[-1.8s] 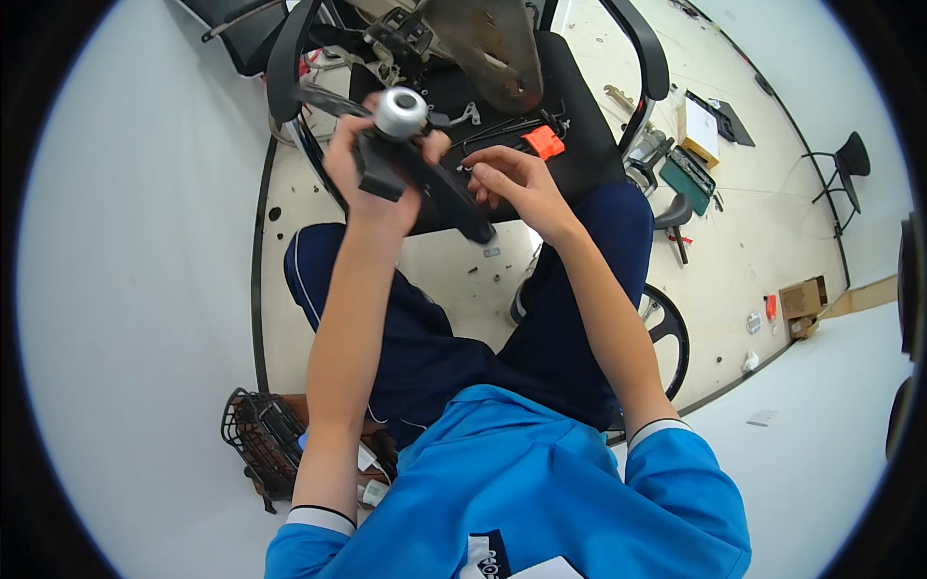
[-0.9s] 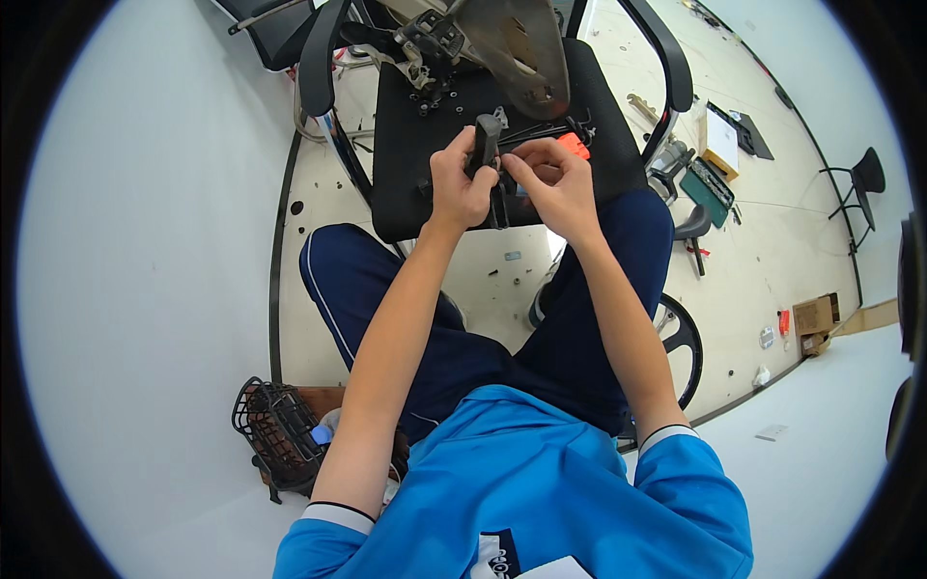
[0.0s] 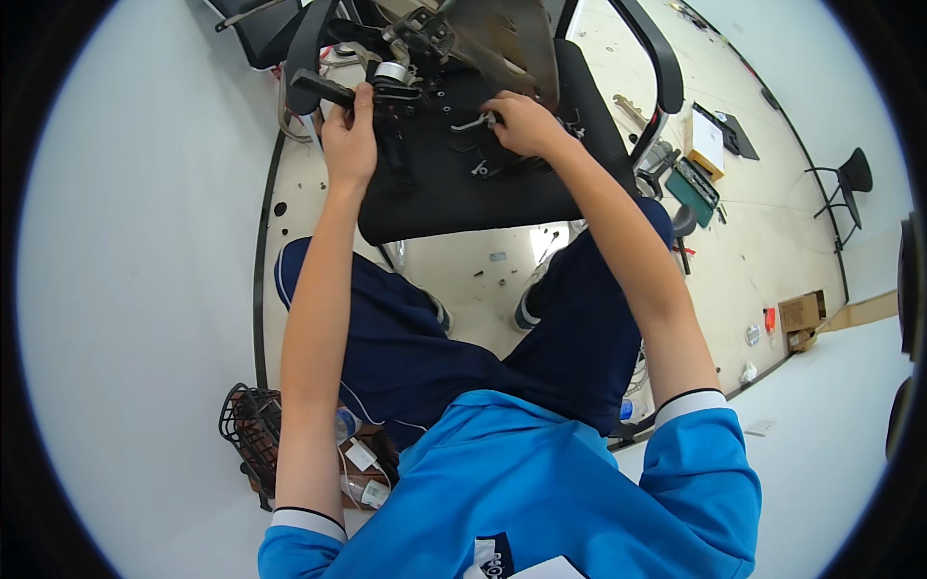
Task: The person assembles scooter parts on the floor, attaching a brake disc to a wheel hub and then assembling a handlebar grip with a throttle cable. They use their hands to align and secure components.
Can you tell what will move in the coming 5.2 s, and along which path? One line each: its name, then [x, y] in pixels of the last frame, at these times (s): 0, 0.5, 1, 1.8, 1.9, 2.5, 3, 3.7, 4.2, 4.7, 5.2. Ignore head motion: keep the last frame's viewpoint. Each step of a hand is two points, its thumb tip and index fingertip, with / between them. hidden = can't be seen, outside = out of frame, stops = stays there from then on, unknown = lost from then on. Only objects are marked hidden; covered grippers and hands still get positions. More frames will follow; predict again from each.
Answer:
black handlebar with silver bell: [374, 110] [367, 124] [375, 125] [395, 117] [394, 116] [399, 112] [430, 113] [404, 135] [405, 154] [428, 155] [417, 135]
silver brake lever: [481, 122] [486, 87] [412, 85] [412, 63] [412, 62] [404, 65] [446, 92] [457, 89] [446, 95] [452, 91] [459, 87]
small silver bolt: [481, 168] [481, 168] [481, 168] [481, 168] [481, 168] [481, 168] [481, 168] [481, 168] [472, 169] [448, 104] [441, 108]
left hand: [364, 83]/[375, 94] [365, 100]/[370, 105] [389, 101]/[387, 106] [412, 110]/[387, 93] [412, 111]/[391, 93] [426, 101]/[414, 91] [460, 113]/[436, 101] [433, 96]/[421, 98] [401, 105]/[414, 120] [430, 112]/[436, 124] [446, 116]/[429, 102]
right hand: [499, 127]/[495, 116] [491, 86]/[485, 82] [417, 100]/[415, 88] [427, 45]/[428, 56] [431, 47]/[431, 52] [445, 70]/[449, 62] [475, 104]/[487, 105] [496, 77]/[499, 82] [480, 165]/[474, 157] [470, 102]/[460, 90] [467, 116]/[463, 102]

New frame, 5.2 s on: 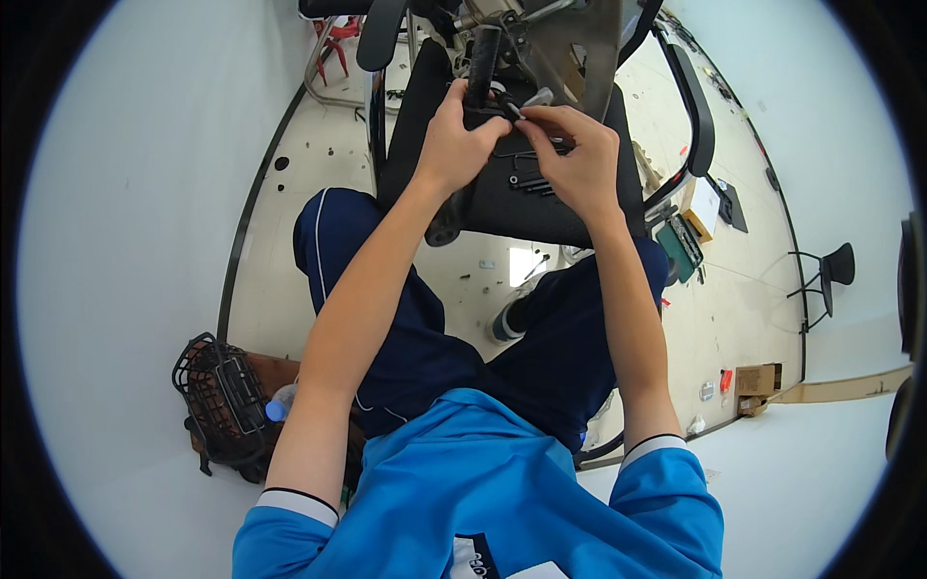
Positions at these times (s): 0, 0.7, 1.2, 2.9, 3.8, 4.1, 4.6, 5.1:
black handlebar with silver bell: [471, 127] [496, 121] [467, 94] [502, 135] [489, 147] [485, 149] [474, 144] [469, 139]
silver brake lever: [539, 97] [547, 100] hidden [539, 117] [534, 133] [524, 127] [507, 105] [518, 122]
small silver bolt: [514, 110] [534, 108] hidden hidden hidden hidden hidden hidden
left hand: [505, 118]/[491, 100] [503, 124]/[499, 91] [469, 89]/[469, 64] [524, 156]/[519, 130] [518, 126]/[511, 130] [506, 126]/[502, 127] [484, 107]/[475, 112] [485, 144]/[507, 116]
right hand: [528, 125]/[528, 110] [535, 124]/[539, 116] [504, 65]/[517, 68] [548, 126]/[541, 129] [539, 141]/[524, 98] [534, 139]/[517, 93] [551, 146]/[543, 127] [636, 125]/[608, 128]

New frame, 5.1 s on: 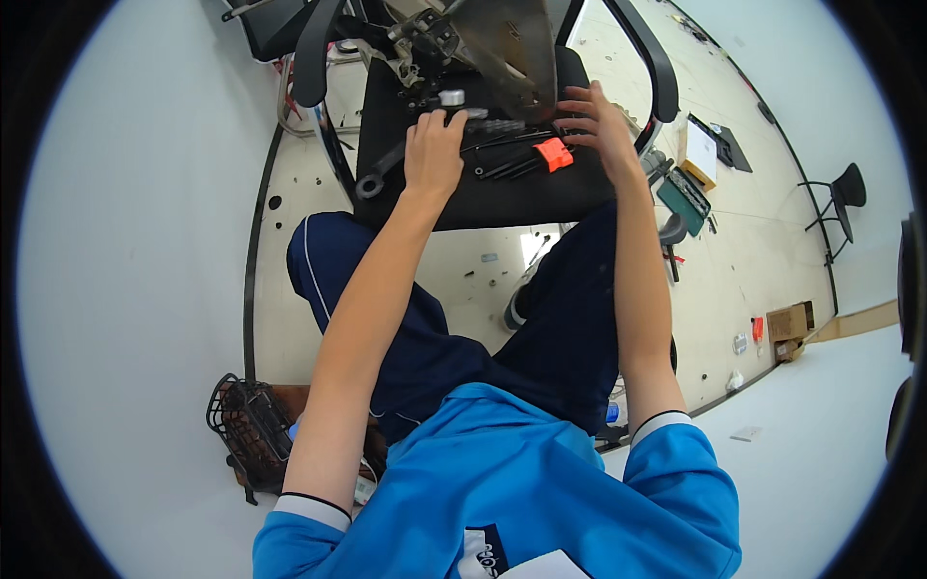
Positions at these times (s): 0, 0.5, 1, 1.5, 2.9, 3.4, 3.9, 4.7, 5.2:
black handlebar with silver bell: [427, 142] [421, 123] stops
orange holder with hex keys: [552, 153] [545, 153] [548, 152] [549, 129] [540, 152] [539, 154] [521, 139] [484, 156] [502, 164]
bunch of long black hex keys: hidden hidden hidden hidden [513, 105] [559, 112] [526, 113] [624, 108] [514, 123]
left hand: [447, 143]/[461, 110] [450, 133]/[453, 92] [510, 181]/[500, 156] [512, 152]/[502, 143] [520, 121]/[513, 132] [533, 172]/[527, 137] [527, 153]/[514, 120] [487, 172]/[472, 143] [501, 181]/[492, 147]
right hand: [590, 85]/[568, 95] [551, 162]/[563, 134] [562, 134]/[561, 134] [566, 107]/[568, 110] [536, 80]/[520, 88] [556, 118]/[567, 121] [526, 112]/[538, 113] [620, 80]/[614, 90] [490, 120]/[498, 136]

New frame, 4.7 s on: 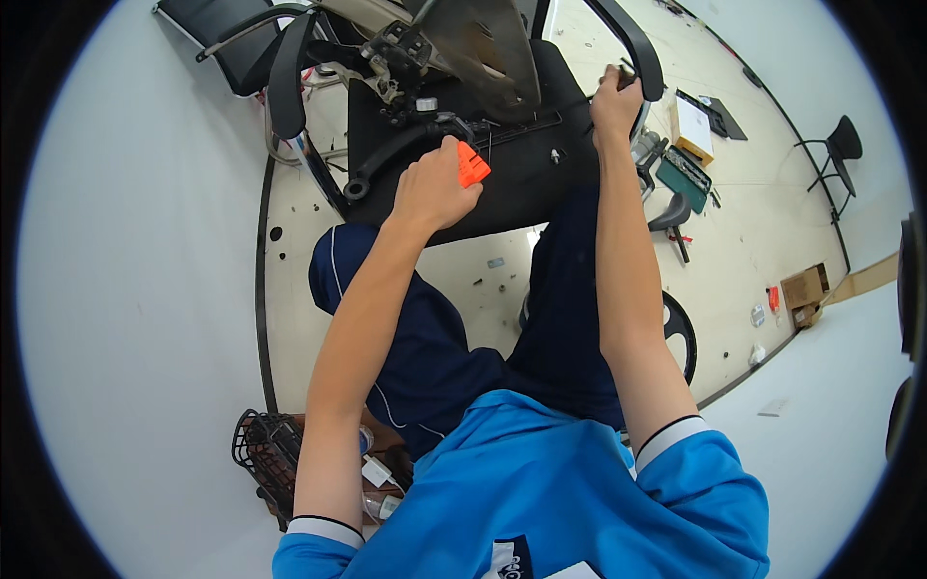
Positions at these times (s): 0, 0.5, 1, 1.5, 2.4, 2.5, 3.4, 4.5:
orange holder with hex keys: [469, 165] [489, 170] [449, 182] [487, 174] stops
bunch of long black hex keys: [604, 93] [494, 127] [578, 101] [560, 122] [509, 95] [503, 107] [486, 126] [514, 159]
left hand: [475, 181]/[455, 154] [491, 187]/[476, 154] [459, 202]/[434, 174] [497, 160]/[491, 132] [468, 134]/[468, 167] [479, 139]/[491, 160] [473, 147]/[477, 150] [495, 165]/[511, 186]
right hand: [595, 64]/[591, 76] [469, 127]/[480, 142] [599, 67]/[596, 90] [570, 74]/[577, 107] [553, 83]/[535, 89] [550, 87]/[538, 94] [505, 120]/[493, 145] [506, 96]/[513, 114]

